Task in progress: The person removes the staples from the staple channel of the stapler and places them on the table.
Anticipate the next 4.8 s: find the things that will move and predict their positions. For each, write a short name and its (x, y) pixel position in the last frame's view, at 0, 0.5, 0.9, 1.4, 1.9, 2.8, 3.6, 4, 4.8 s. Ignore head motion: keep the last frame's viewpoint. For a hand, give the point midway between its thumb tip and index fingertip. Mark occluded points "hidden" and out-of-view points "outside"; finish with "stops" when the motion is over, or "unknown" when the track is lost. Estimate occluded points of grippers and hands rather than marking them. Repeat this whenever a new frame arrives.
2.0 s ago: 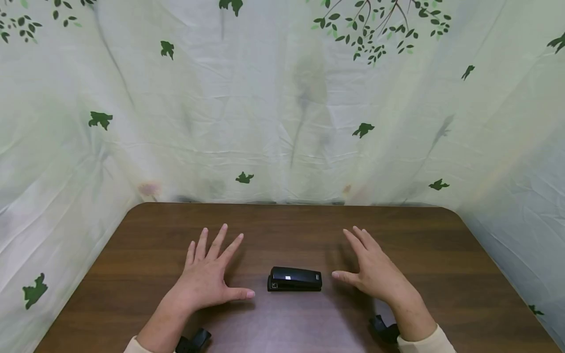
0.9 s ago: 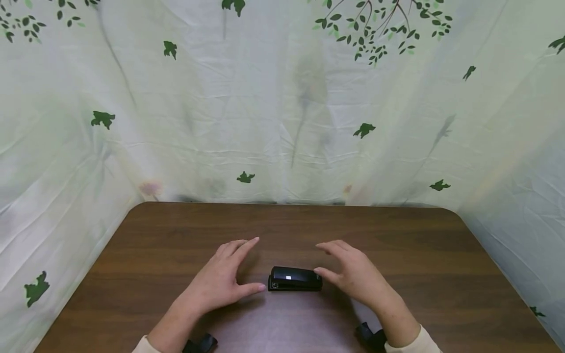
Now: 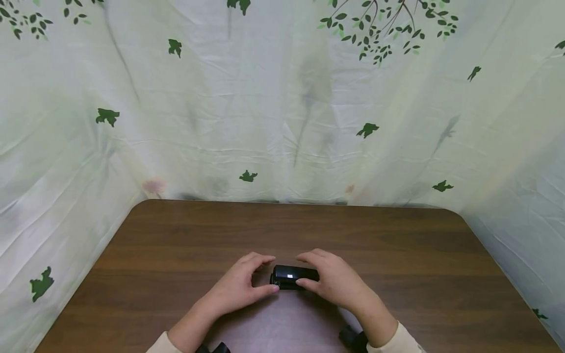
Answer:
right hand: (289, 271) (276, 274) (285, 278) (286, 278) (288, 274) (296, 270) (301, 272) (304, 272) (308, 271)

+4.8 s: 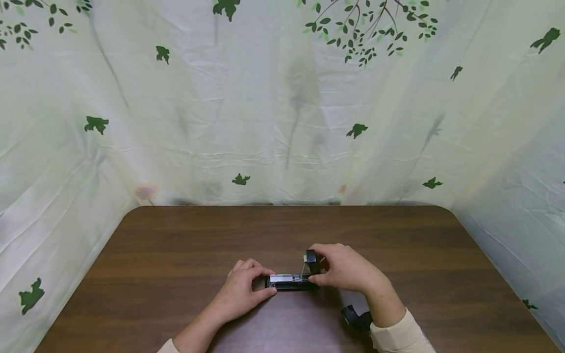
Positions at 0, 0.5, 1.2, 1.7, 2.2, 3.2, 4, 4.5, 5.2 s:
right hand: (302, 272) (305, 271) (307, 272) (310, 272) (311, 272) (315, 272) (322, 272) (328, 274) (336, 278)

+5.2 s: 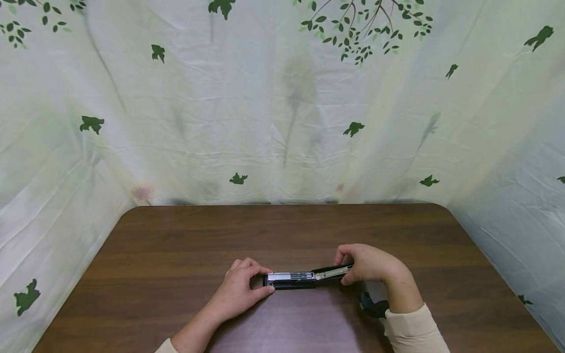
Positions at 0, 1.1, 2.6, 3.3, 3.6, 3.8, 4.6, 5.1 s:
black stapler: (301, 280) (300, 280) (284, 283) stops
right hand: (333, 276) (303, 256) (284, 279) (282, 282) (281, 281) (281, 278) (280, 277) (283, 273)

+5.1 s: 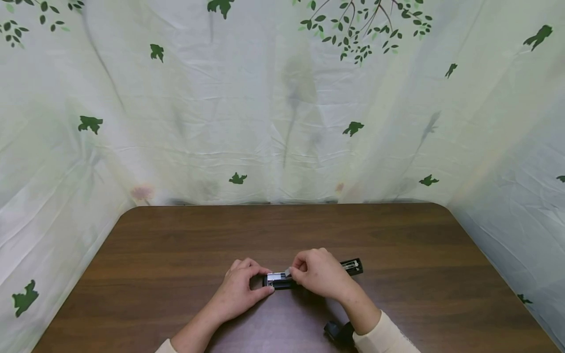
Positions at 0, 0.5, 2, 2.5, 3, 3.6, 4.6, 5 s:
black stapler: (284, 283) (287, 283) (323, 270) (317, 274) (314, 274) (314, 274) (325, 270) (333, 269)
short silver staple strip: (288, 273) (288, 272) (276, 306) (272, 314) stops
right hand: (283, 273) (285, 272) (272, 301) (268, 309) (267, 312) (268, 312) (272, 297) (272, 284)

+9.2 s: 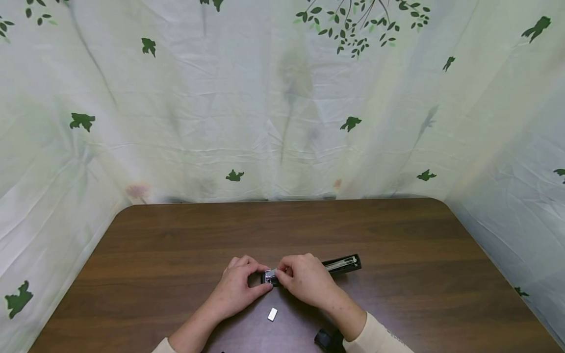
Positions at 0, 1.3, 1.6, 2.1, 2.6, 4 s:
black stapler: (332, 267) (338, 265) (281, 279) (286, 279) (285, 281) (283, 277)
longer silver staple strip: (271, 273) (275, 269) (278, 266) (282, 264) (284, 271) (285, 308)
right hand: (268, 274) (272, 270) (275, 268) (279, 267) (283, 272) (283, 305)

